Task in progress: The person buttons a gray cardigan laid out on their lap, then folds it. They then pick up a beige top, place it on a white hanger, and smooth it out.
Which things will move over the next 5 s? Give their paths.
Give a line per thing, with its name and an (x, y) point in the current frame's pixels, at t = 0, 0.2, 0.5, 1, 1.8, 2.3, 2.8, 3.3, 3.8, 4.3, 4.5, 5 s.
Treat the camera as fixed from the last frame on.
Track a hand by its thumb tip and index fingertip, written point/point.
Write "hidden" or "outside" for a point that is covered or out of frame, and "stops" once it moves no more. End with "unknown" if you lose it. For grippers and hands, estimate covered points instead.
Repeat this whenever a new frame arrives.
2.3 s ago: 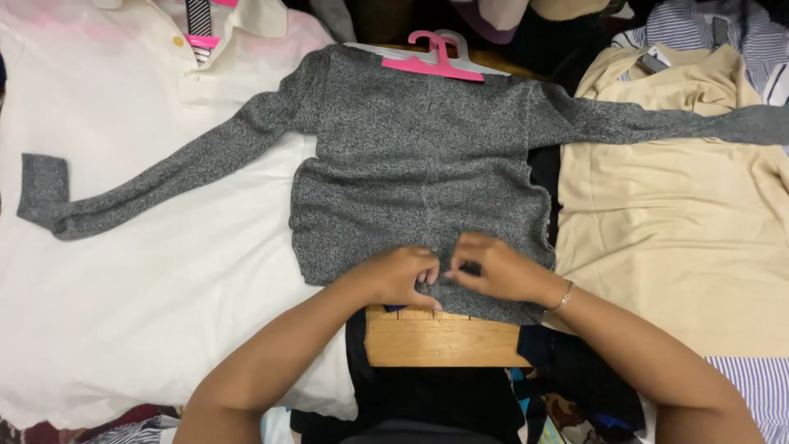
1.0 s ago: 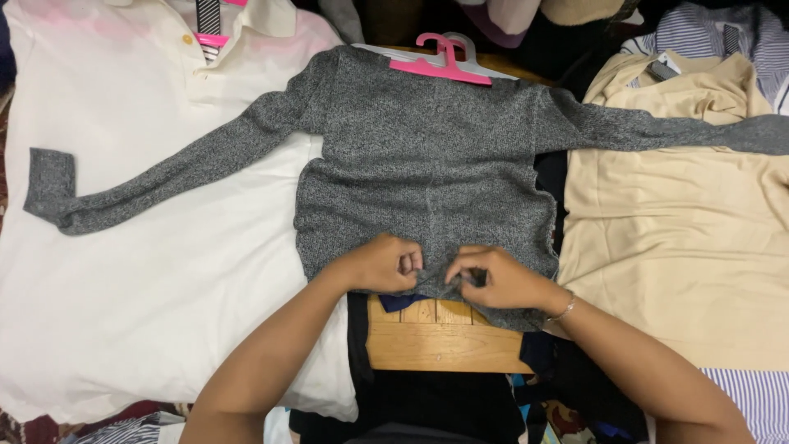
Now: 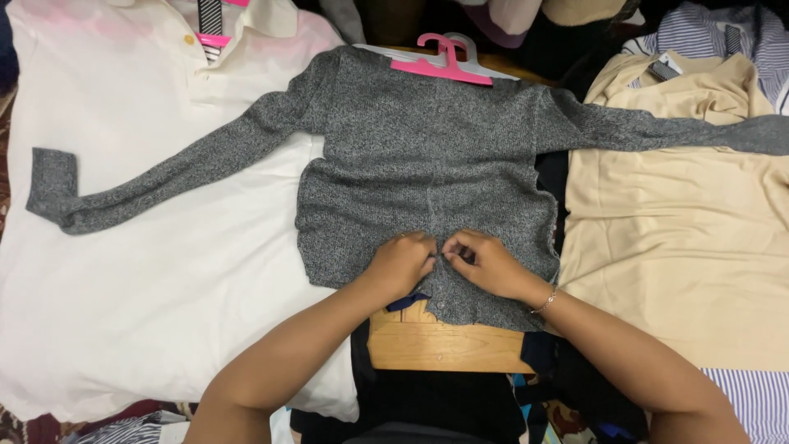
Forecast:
left hand: (430, 264)/(428, 260) (433, 263)/(427, 260) (431, 265)/(430, 256) (425, 258)/(422, 259) (448, 266)/(431, 255) (439, 238)/(438, 242) (431, 243)/(432, 240) (454, 232)/(439, 213) (434, 209)/(437, 195) (432, 207)/(436, 194) (435, 208)/(437, 195) (433, 203)/(431, 207)
right hand: (449, 257)/(446, 252) (448, 262)/(446, 257) (451, 253)/(448, 247) (437, 263)/(440, 253) (447, 253)/(445, 251) (448, 246)/(442, 243) (452, 251)/(450, 243) (460, 209)/(454, 206) (445, 217)/(442, 210) stops

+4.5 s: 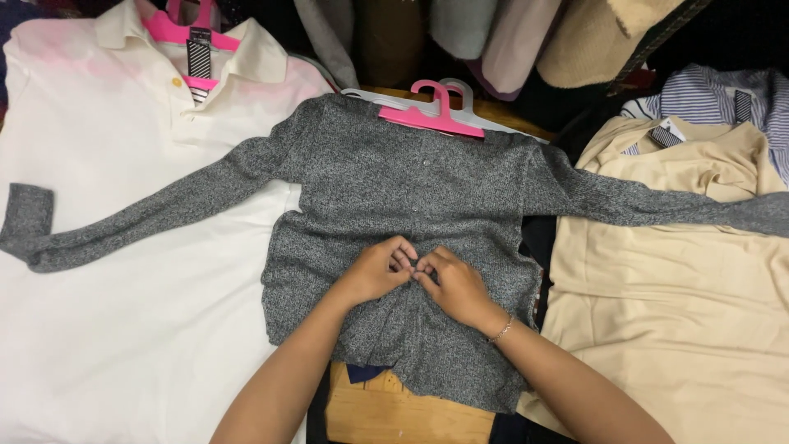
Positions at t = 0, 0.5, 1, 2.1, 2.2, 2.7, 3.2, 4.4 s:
left hand: (410, 274)/(414, 259) (408, 267)/(407, 271) (411, 265)/(412, 272) (409, 283)/(406, 272) (407, 284)/(405, 273) (409, 287)/(405, 276) (435, 264)/(410, 250) (411, 241)/(411, 240)
right hand: (419, 279)/(420, 273) (419, 276)/(419, 275) (418, 275)/(420, 274) (419, 277)/(418, 273) (420, 275)/(418, 273) (421, 273)/(418, 274) (442, 252)/(438, 247) (428, 244)/(422, 243)

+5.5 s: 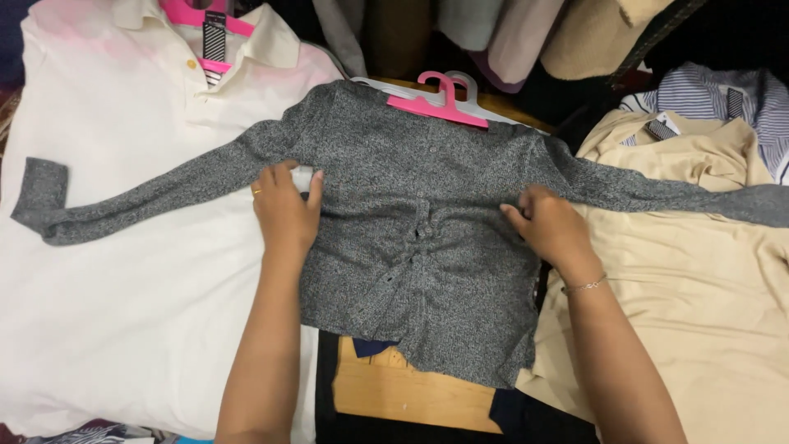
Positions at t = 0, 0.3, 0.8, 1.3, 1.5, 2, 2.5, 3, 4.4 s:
gray knit cardigan: (420, 224) (420, 226) (424, 236) (412, 246) (414, 243) stops
left hand: (317, 175)/(294, 169) (324, 193)/(312, 167) (243, 280)/(261, 269) (331, 275)/(320, 283) (423, 316)/(410, 314) (405, 336)/(401, 333) (408, 303)/(407, 301) (401, 308)/(397, 304) (403, 278)/(400, 283)
right hand: (505, 213)/(520, 212) (506, 233)/(512, 217) (593, 317)/(580, 308) (511, 353)/(520, 352) (454, 319)/(454, 319) (432, 317)/(428, 319) (421, 308)/(420, 304) (423, 311)/(417, 305) (421, 285)/(414, 282)

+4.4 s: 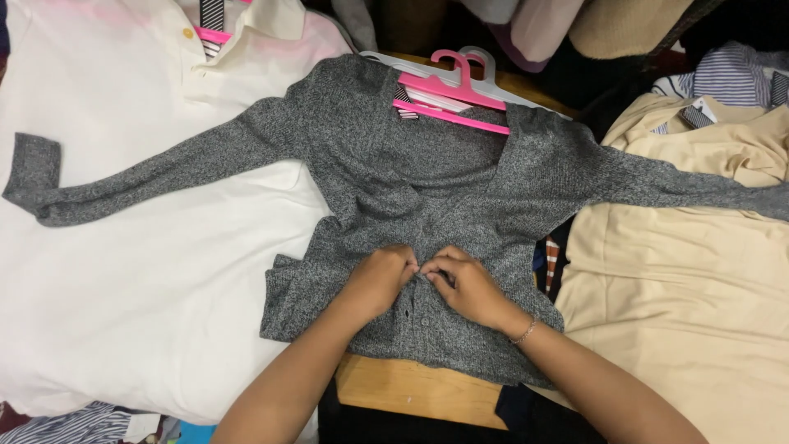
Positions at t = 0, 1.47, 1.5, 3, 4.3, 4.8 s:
left hand: (412, 269)/(409, 274) (442, 238)/(426, 217) (440, 239)/(424, 214) (419, 200)/(420, 202) (421, 220)/(425, 202) (423, 220)/(428, 205)
right hand: (431, 277)/(423, 273) (450, 222)/(444, 213) (447, 222)/(442, 213) (451, 217)/(447, 209) (430, 228)/(426, 224) (430, 229)/(426, 226)

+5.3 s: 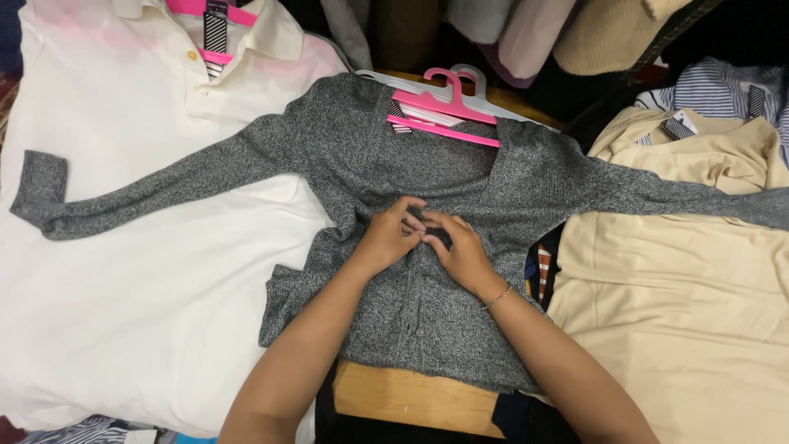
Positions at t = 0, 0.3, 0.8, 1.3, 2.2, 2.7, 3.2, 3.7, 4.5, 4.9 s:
left hand: (421, 234)/(423, 206) (420, 234)/(425, 205) (419, 229)/(427, 204) (419, 228)/(430, 204) (416, 235)/(433, 213) (417, 239)/(433, 212) (416, 235)/(429, 211) (432, 268)/(433, 228) (391, 264)/(414, 223) (407, 257)/(417, 223)
right hand: (424, 239)/(422, 218) (425, 235)/(428, 232) (424, 237)/(425, 231) (427, 236)/(434, 235) (426, 238)/(432, 236) (428, 239)/(431, 236) (431, 236)/(432, 234) (450, 262)/(447, 263) (418, 283)/(417, 282) (419, 274)/(417, 275)

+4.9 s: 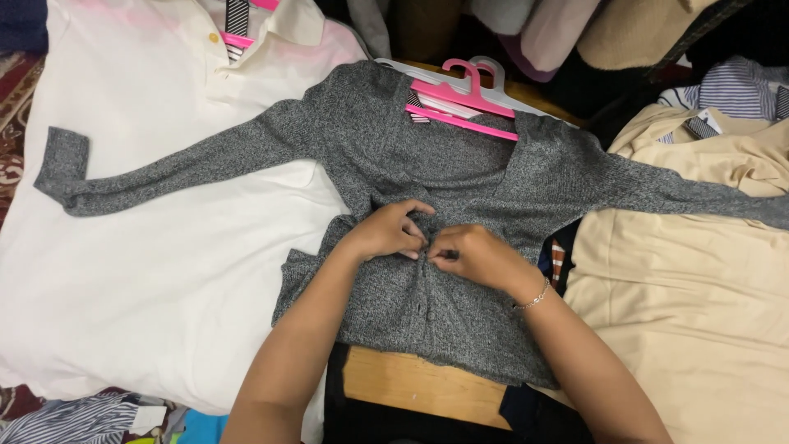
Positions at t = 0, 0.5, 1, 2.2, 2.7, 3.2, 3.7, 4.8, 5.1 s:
left hand: (421, 247)/(431, 214) (416, 244)/(429, 205) (404, 230)/(418, 189) (405, 224)/(415, 194) (407, 227)/(419, 196) (412, 225)/(420, 190) (418, 232)/(429, 197) (415, 338)/(411, 306) (410, 319)/(408, 314)
right hand: (433, 264)/(431, 265) (429, 263)/(424, 251) (426, 264)/(422, 257) (426, 264)/(422, 264) (429, 263)/(425, 265) (437, 246)/(435, 249) (441, 244)/(440, 245) (438, 330)/(430, 327) (436, 328)/(430, 328)

